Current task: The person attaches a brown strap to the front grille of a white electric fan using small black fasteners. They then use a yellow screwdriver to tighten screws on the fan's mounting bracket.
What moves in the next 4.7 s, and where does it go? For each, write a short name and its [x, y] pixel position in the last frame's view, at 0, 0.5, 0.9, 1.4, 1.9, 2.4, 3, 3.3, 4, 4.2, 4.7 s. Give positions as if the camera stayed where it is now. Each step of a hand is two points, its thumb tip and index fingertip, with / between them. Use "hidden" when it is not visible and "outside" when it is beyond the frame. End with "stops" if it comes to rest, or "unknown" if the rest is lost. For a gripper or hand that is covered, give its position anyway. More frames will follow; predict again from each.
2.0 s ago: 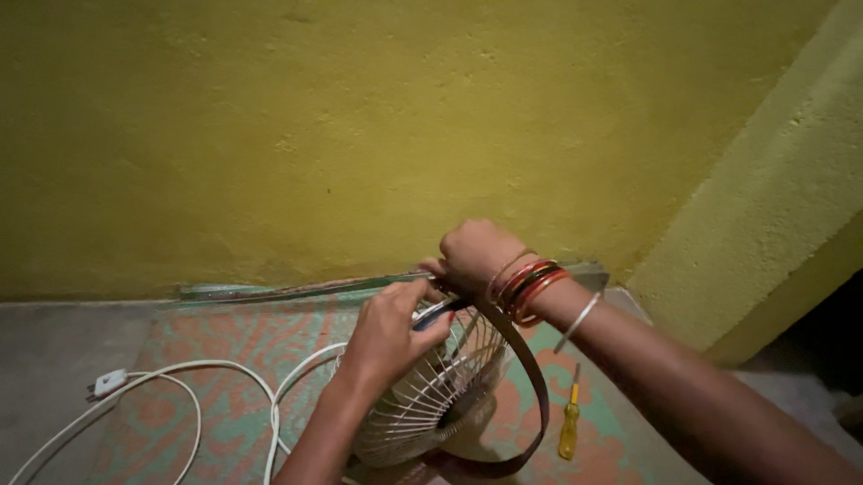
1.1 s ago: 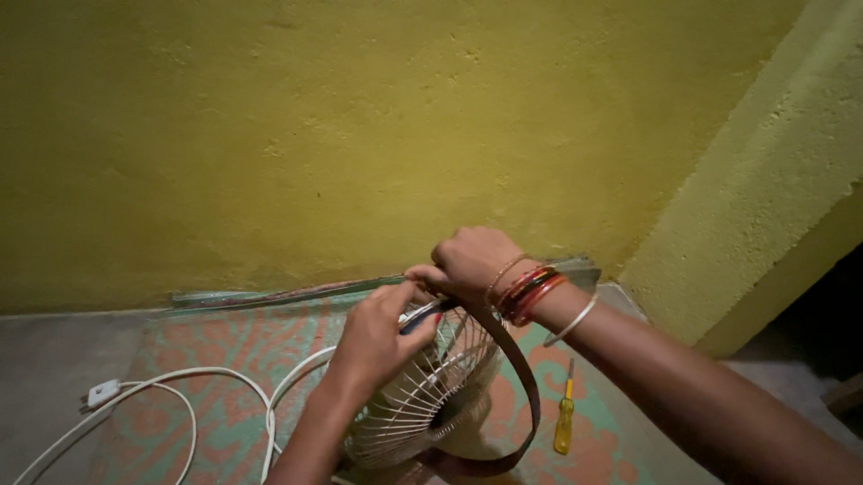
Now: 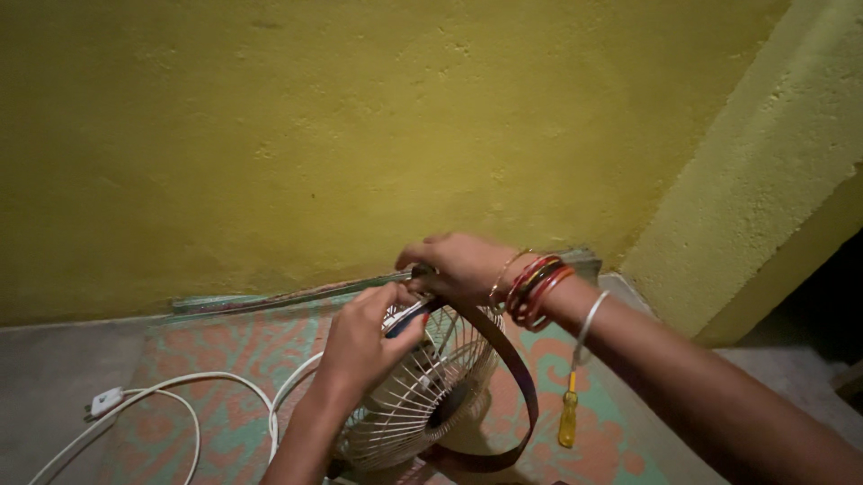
white electric fan with brown bracket: [411, 384] [409, 386] [406, 386] [390, 366] [347, 362] [319, 366] [309, 376] [307, 373] [302, 380] [301, 381] [309, 378]
left hand: [420, 318]/[406, 297] [416, 319]/[404, 302] [413, 317]/[397, 298] [366, 302]/[356, 286] [285, 300]/[283, 296] [238, 327]/[239, 324] [211, 360]/[209, 349] [208, 362]/[207, 347] [197, 392]/[193, 377] [190, 414]/[186, 391] [197, 403]/[197, 394]
right hand: [412, 290]/[410, 273] [401, 278]/[430, 274] [381, 271]/[427, 274] [432, 360]/[457, 279] [415, 307]/[409, 304] [375, 287]/[380, 278] [371, 287]/[381, 287] [375, 284]/[373, 299] [372, 293]/[372, 307] [373, 299]/[376, 313] [383, 317]/[402, 330]

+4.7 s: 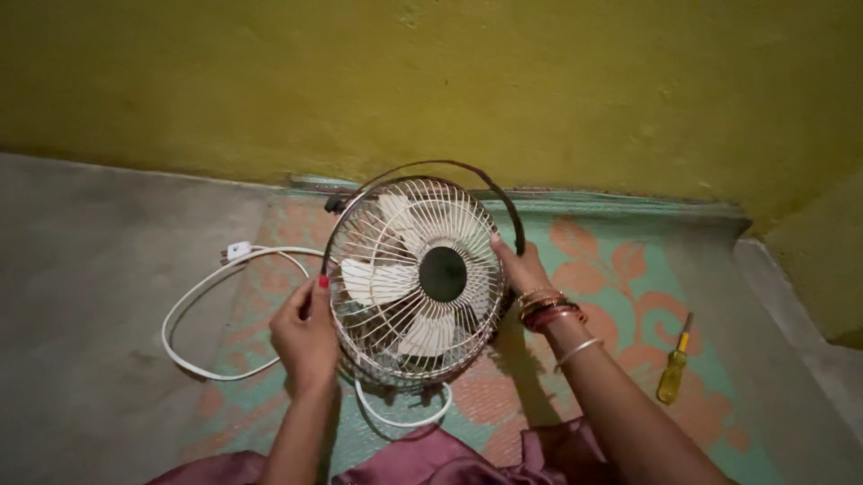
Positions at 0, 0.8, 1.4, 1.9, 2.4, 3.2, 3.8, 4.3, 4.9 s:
white electric fan with brown bracket: [415, 280] [423, 263] [428, 245] [431, 247] [434, 245] [437, 243] [437, 242] [439, 239] [438, 231]
left hand: [320, 280]/[318, 272] [346, 297]/[330, 274] [377, 297]/[354, 266] [378, 288]/[370, 281] [397, 293]/[396, 299] [400, 295]/[401, 304] [402, 293]/[400, 298] [408, 285]/[405, 295] [405, 263]/[382, 258]
right hand: [494, 235]/[506, 253] [476, 283]/[503, 277] [464, 307]/[500, 277] [436, 344]/[452, 317] [435, 340]/[446, 322] [429, 331]/[437, 325] [435, 321]/[446, 308] [432, 315]/[444, 298] [422, 289]/[445, 272]

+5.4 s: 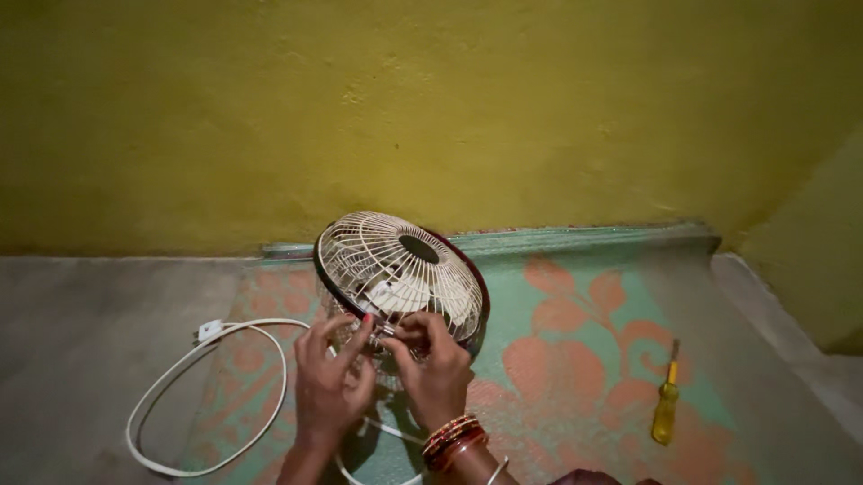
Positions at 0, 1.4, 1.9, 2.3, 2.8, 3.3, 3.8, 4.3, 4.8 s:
white electric fan with brown bracket: [401, 283] [394, 281] [393, 331] [424, 336] [425, 328] [418, 305] [415, 302] [414, 298] [408, 302]
yellow screwdriver: [667, 399] [667, 399] [667, 399] [667, 399] [677, 388] [506, 264] [464, 266] [473, 250] [481, 244]
left hand: [368, 358]/[368, 319] [386, 320]/[355, 297] [357, 299]/[329, 286] [378, 261]/[348, 250] [382, 241]/[355, 230] [383, 212]/[360, 200] [387, 196]/[374, 192] [388, 191]/[385, 188] [398, 194]/[395, 195]
right hand: [388, 337]/[407, 320] [476, 308]/[462, 327] [500, 328]/[475, 360] [560, 341]/[557, 381] [621, 390]/[671, 362] [529, 277]/[520, 280] [473, 267]/[459, 268] [469, 253]/[477, 245] [480, 253]/[481, 227]

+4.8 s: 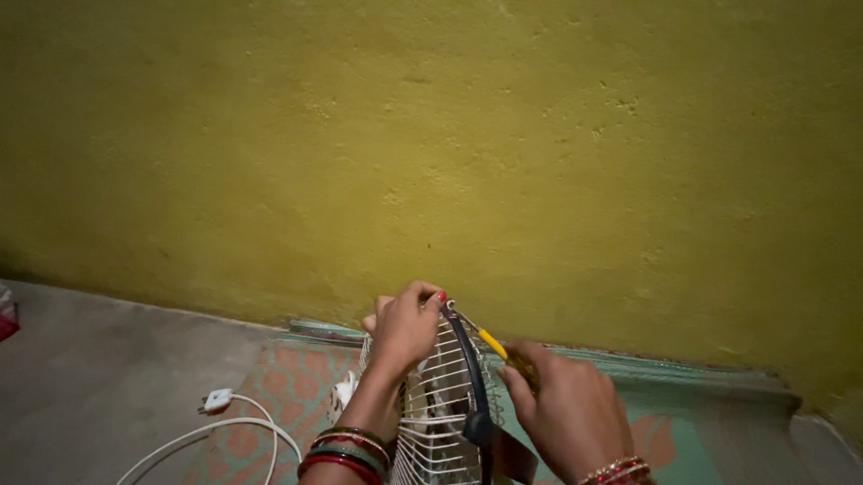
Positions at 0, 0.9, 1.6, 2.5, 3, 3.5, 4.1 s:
white electric fan with brown bracket: [434, 401] [440, 418] [436, 427] [437, 438] [443, 435] stops
yellow screwdriver: [510, 358] [494, 356] [507, 385] [511, 373] [510, 373] [506, 361] [523, 381]
left hand: [441, 298]/[439, 297] [461, 324]/[447, 309] [466, 330]/[446, 318] [474, 331]/[452, 322] [484, 339]/[454, 322] [488, 343]/[452, 324] [477, 333]/[449, 320]
right hand: [504, 369]/[509, 343] [514, 400]/[512, 355] [506, 407]/[509, 409] [512, 399]/[534, 383] [521, 376]/[508, 403] [521, 418]/[526, 382] [502, 402]/[521, 406]

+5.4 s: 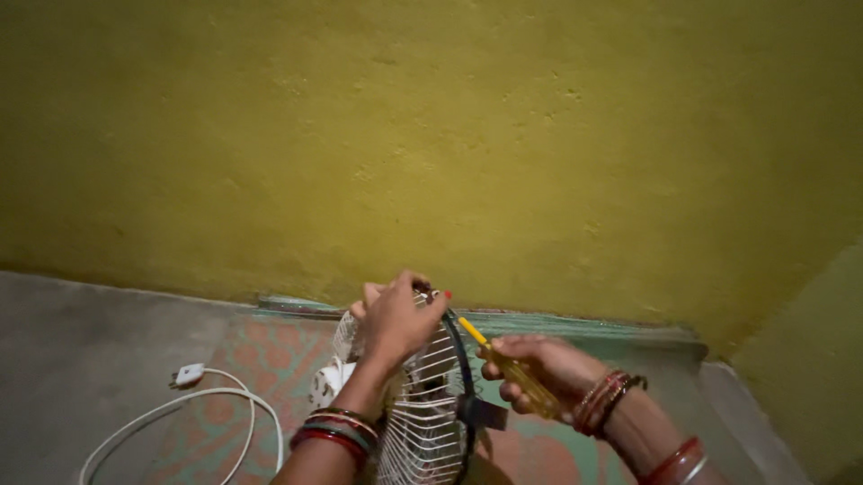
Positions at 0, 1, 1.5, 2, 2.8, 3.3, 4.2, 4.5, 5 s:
yellow screwdriver: [502, 361] [494, 335] [468, 324] [479, 319] [469, 316] [468, 320] [474, 330] [505, 364] [490, 330]
left hand: [446, 298]/[423, 286] [445, 297]/[424, 288] [447, 296]/[420, 286] [451, 297]/[424, 288] [457, 294]/[418, 282] [450, 299]/[425, 289] [461, 305]/[423, 267] [465, 307]/[429, 282] [465, 304]/[434, 289]
right hand: [497, 340]/[492, 359] [477, 318]/[465, 337] [461, 339]/[474, 341] [501, 341]/[498, 320] [490, 341]/[499, 309] [474, 312]/[465, 340] [480, 360]/[493, 359] [476, 328]/[487, 357] [485, 394]/[500, 344]

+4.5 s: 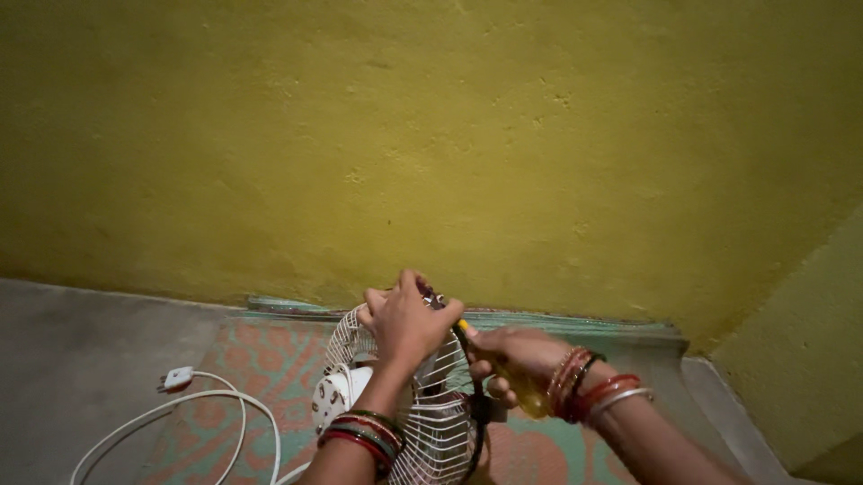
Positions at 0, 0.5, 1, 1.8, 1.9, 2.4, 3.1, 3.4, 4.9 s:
yellow screwdriver: [496, 364] [480, 331] [470, 328] [485, 325] [487, 332] [496, 332] [513, 332] [567, 384] hidden
left hand: [456, 309]/[420, 285] [456, 306]/[425, 292] [456, 305]/[423, 288] [459, 307]/[428, 292] [461, 304]/[428, 290] [471, 302]/[423, 288] [456, 300]/[428, 287] [457, 302]/[428, 292] [467, 310]/[436, 297]
right hand: [468, 329]/[479, 357] [476, 394]/[490, 344] [472, 348]/[495, 358] [495, 341]/[489, 314] [498, 339]/[492, 310] [506, 342]/[496, 312] [534, 355]/[534, 344] [568, 403]/[584, 403] [535, 407]/[542, 407]

